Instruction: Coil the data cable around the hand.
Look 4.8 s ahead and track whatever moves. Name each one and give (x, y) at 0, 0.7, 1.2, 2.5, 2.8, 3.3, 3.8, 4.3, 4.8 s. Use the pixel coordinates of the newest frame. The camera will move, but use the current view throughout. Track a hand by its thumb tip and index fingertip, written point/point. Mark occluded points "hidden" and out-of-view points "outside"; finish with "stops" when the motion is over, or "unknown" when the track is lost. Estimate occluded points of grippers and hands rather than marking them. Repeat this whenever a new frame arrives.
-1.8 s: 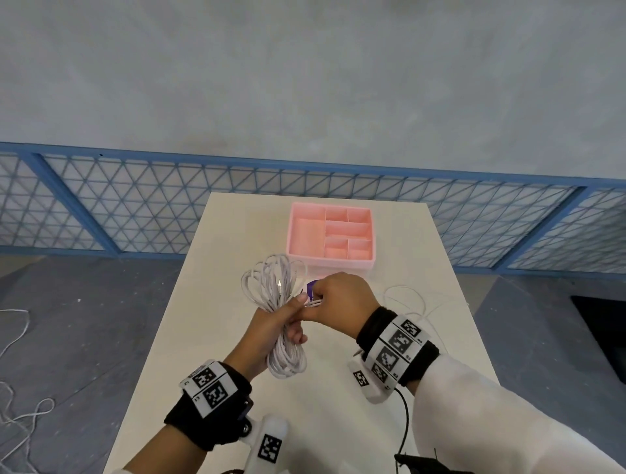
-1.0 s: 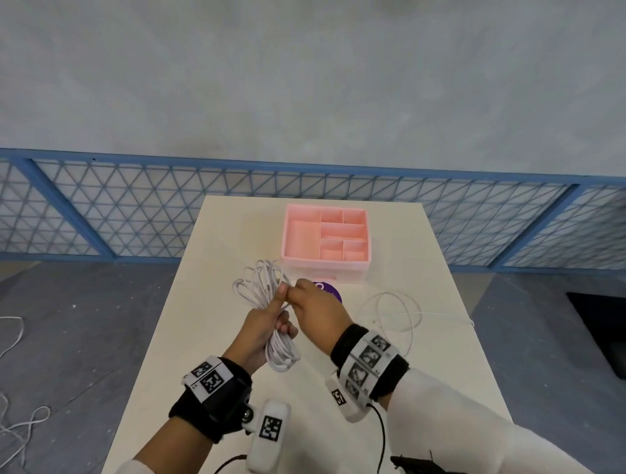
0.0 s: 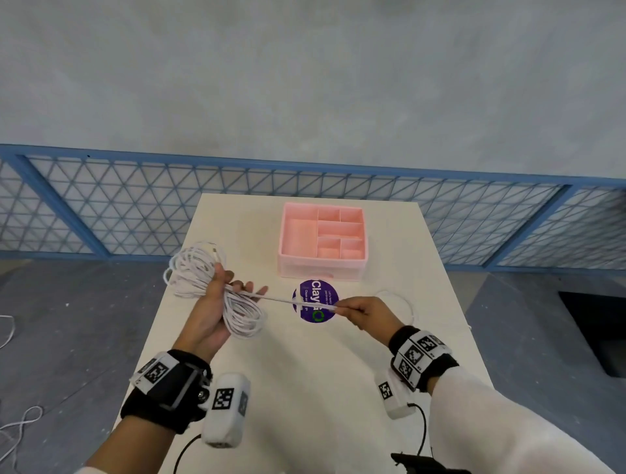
white data cable: (213, 289) (267, 310) (224, 307) (207, 279) (240, 289) (270, 306) (221, 301) (265, 307) (252, 300)
left hand: (221, 264)/(232, 281) (282, 282)/(284, 304) (248, 289)/(237, 305) (219, 259)/(221, 270) (259, 274)/(257, 283) (288, 284)/(291, 295) (244, 280)/(240, 292) (276, 281)/(291, 294) (258, 272)/(266, 287)
right hand: (336, 309)/(331, 309) (273, 314)/(303, 313) (335, 282)/(350, 293) (318, 332)/(316, 335) (273, 347)/(278, 342) (275, 318)/(300, 295) (333, 295)/(338, 303) (281, 298)/(265, 273) (298, 310)/(287, 297)

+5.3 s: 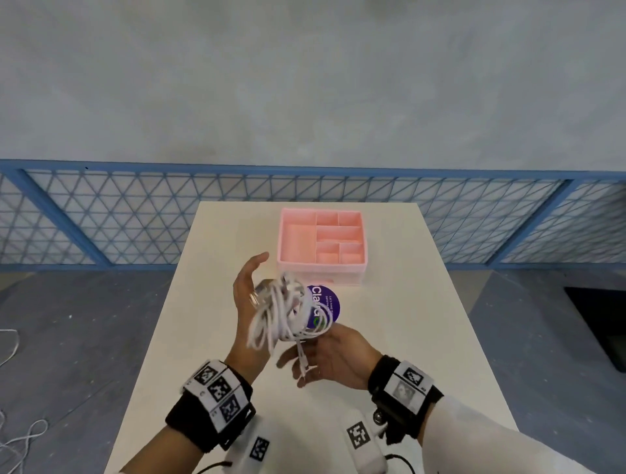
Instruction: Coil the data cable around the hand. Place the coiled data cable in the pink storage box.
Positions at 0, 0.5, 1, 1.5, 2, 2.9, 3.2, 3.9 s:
white data cable: (286, 315) (335, 356) (342, 333) (363, 308) (336, 268) (324, 289) stops
clear drawer of the pink storage box: (322, 277) (322, 277) (322, 277) (321, 272) (319, 292) (316, 299) stops
left hand: (284, 291)/(295, 281) (336, 332)/(352, 338) (310, 328)/(356, 327) (321, 273)/(321, 278) (319, 297)/(333, 302) (320, 314)/(324, 321) (317, 311)/(321, 316) (314, 310)/(325, 315)
right hand: (308, 330)/(282, 343) (330, 324)/(310, 313) (330, 323)/(323, 302) (353, 310)/(360, 289) (330, 279)/(336, 257) (325, 291)/(330, 282) (325, 289)/(335, 276) (318, 287)/(318, 278)

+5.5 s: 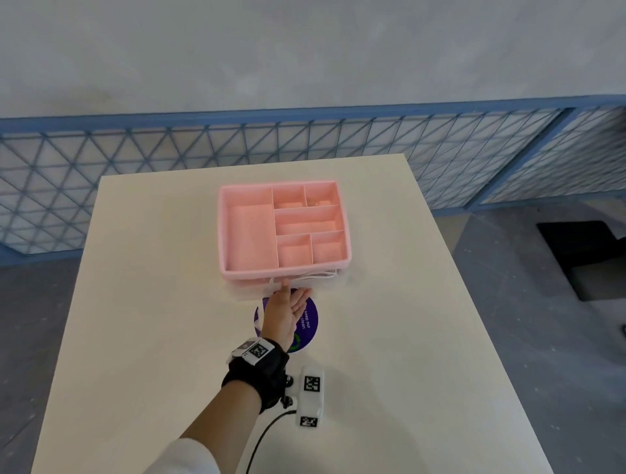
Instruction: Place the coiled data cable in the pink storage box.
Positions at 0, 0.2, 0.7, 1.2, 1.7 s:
left hand: (288, 281)/(301, 281) (289, 287)/(302, 287) (290, 294)/(304, 296) (290, 296)/(305, 301) (286, 290)/(302, 288)

